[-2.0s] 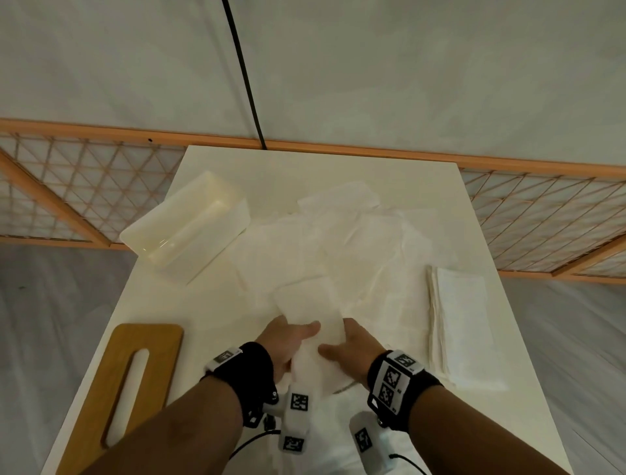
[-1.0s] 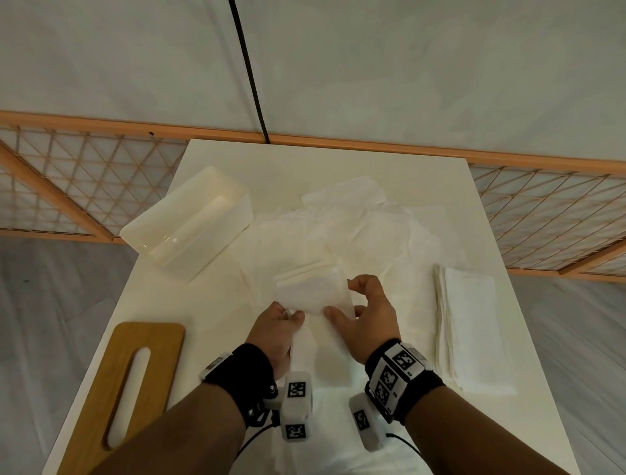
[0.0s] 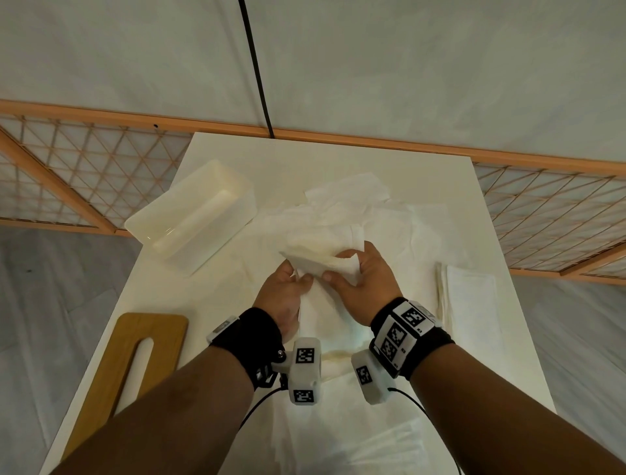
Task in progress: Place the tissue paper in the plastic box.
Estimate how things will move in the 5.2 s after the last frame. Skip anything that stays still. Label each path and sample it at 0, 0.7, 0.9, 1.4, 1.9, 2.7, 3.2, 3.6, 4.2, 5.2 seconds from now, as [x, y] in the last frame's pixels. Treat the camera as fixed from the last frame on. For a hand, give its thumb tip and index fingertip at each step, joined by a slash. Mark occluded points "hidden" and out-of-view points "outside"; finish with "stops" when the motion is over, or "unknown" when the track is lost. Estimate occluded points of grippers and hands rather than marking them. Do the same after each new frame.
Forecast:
bunch of folded white tissues: [326, 292] [328, 290] [326, 291] [327, 291] [323, 289] [332, 289] [333, 271] [334, 267] [324, 268] [464, 314]
left hand: [313, 280]/[318, 263] [318, 285]/[322, 265] [318, 285]/[319, 265] [318, 288]/[321, 266] [312, 287]/[315, 263] [328, 287]/[326, 263] [322, 266]/[313, 242] [323, 258]/[318, 238] [309, 251]/[311, 241] [459, 316]/[445, 303]
right hand: [322, 273]/[330, 265] [326, 259]/[345, 241] [322, 267]/[330, 256] [328, 262]/[348, 250] [320, 275]/[331, 261] [335, 257]/[370, 232] [341, 270]/[356, 250] [343, 265]/[351, 243] [343, 253]/[353, 240] [495, 293]/[496, 284]

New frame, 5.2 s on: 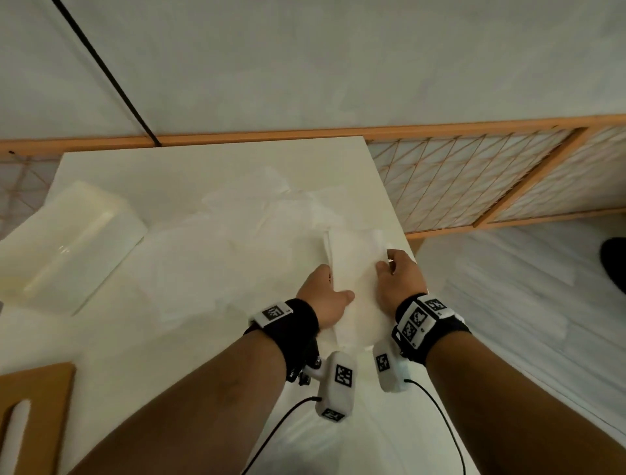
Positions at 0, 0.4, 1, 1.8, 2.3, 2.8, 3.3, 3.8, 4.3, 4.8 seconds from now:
bunch of folded white tissues: [358, 286] [374, 279] [373, 271] [380, 290] stops
bunch of folded white tissues: hidden hidden hidden hidden hidden [263, 426] [258, 412] [253, 385] [238, 335] [247, 329]
left hand: [353, 290]/[342, 280] [372, 281]/[361, 271] [355, 257]/[362, 253] [381, 295]/[348, 287] [341, 277]/[331, 296] [242, 372]/[233, 358] [240, 389]/[231, 373] [238, 370]/[235, 359] [210, 321]/[223, 317] [199, 329]/[211, 323]
right hand: [383, 260]/[386, 252] [379, 272]/[383, 273] [388, 250]/[392, 256] [387, 279]/[393, 291] [391, 272]/[417, 273] [264, 376]/[248, 347] [252, 335]/[261, 310] [275, 389]/[296, 353] [251, 311]/[260, 312] [285, 303]/[287, 309]

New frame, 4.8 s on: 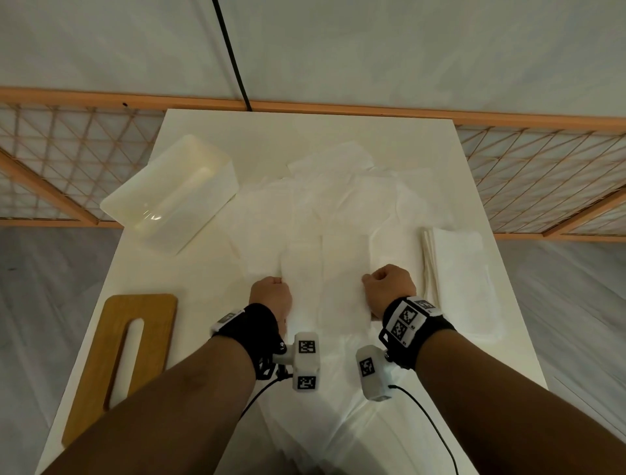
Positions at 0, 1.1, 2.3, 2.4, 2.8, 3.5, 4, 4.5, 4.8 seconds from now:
bunch of folded white tissues: [327, 294] [311, 299] [322, 303] [320, 301] [322, 298] [330, 334] [334, 361] [333, 340] [326, 331]
left hand: [282, 286]/[293, 283] [301, 297]/[303, 285] [310, 300]/[304, 292] [311, 300]/[304, 292] [308, 288]/[309, 287] [320, 333]/[328, 327] [339, 357]/[315, 322] [309, 308]/[291, 316] [313, 306]/[297, 319]
right hand: [366, 275]/[368, 281] [326, 286]/[337, 283] [325, 272]/[331, 269] [325, 267]/[331, 266] [320, 260]/[352, 248] [392, 296]/[382, 301] [345, 340]/[357, 329] [373, 289]/[381, 303] [333, 306]/[341, 301]

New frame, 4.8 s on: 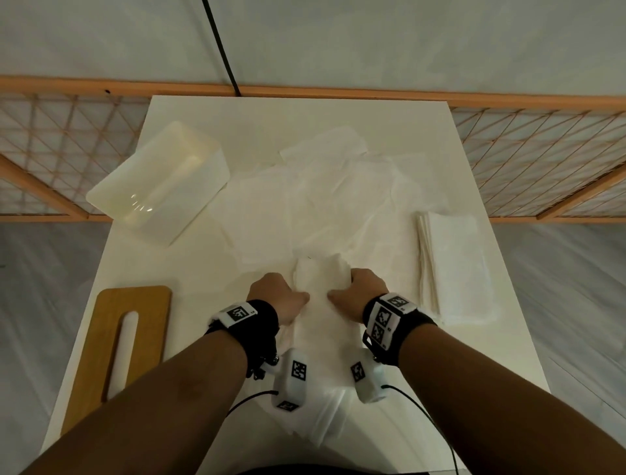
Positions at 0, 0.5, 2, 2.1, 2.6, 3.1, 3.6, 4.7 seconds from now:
bunch of folded white tissues: [323, 318] [329, 263] [300, 239] [296, 230] [291, 237] [287, 236] [285, 234] [293, 286]
left hand: [309, 294]/[293, 307] [308, 256]/[310, 262] [304, 246]/[295, 236] [298, 237]/[291, 227] [294, 238]/[280, 218] [287, 241]/[279, 227] [283, 230]/[279, 229] [267, 265]/[271, 274]
right hand: [329, 293]/[337, 288] [341, 230]/[347, 234] [309, 244]/[313, 233] [307, 235]/[309, 220] [297, 241]/[306, 218] [311, 248]/[302, 234] [298, 234]/[299, 225] [323, 267]/[323, 282]

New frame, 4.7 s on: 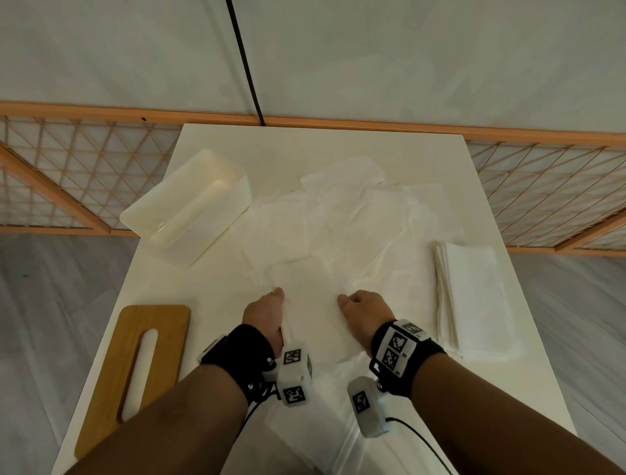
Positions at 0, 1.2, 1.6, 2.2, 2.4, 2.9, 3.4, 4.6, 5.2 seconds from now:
bunch of folded white tissues: [311, 311] [351, 288] [477, 288] [475, 291] [482, 296] stops
bunch of folded white tissues: [321, 413] [321, 413] [321, 413] [321, 413] [321, 413] [321, 413] [316, 342] [316, 323] [315, 322]
left hand: [285, 290]/[288, 298] [352, 290]/[340, 267] [472, 315]/[452, 290] [482, 314]/[443, 301] [472, 297]/[432, 294] [310, 337]/[306, 341] [319, 340]/[312, 322] [285, 294]/[291, 313] [291, 290]/[300, 309]
right hand: [340, 294]/[339, 309] [361, 277]/[367, 274] [483, 278]/[490, 277] [477, 283]/[490, 293] [483, 280]/[513, 290] [342, 356]/[365, 326] [320, 303]/[336, 283] [340, 310]/[335, 319] [318, 309]/[325, 317]

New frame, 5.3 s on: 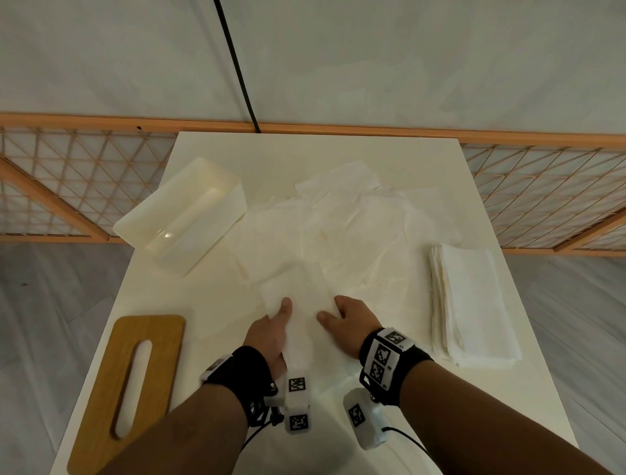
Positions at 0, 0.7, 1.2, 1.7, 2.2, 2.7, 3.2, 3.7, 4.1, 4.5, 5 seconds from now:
bunch of folded white tissues: [308, 323] [310, 322] [303, 317] [304, 310] [305, 315] [310, 325] [315, 325] [346, 302] [474, 290] [485, 301] [480, 300]
left hand: [291, 300]/[299, 317] [304, 335]/[307, 317] [291, 316]/[303, 319] [297, 324]/[298, 310] [298, 315]/[299, 306] [306, 334]/[308, 314] [295, 316]/[303, 316] [341, 305]/[343, 283] [467, 309]/[450, 284] [477, 309]/[428, 294] [468, 309]/[435, 308]
right hand: [319, 310]/[321, 316] [326, 294]/[330, 302] [326, 297]/[319, 305] [326, 294]/[330, 288] [307, 300]/[324, 290] [306, 308]/[322, 305] [327, 301]/[334, 304] [350, 276]/[358, 279] [489, 282]/[494, 290] [490, 287]/[505, 298] [480, 286]/[517, 294]

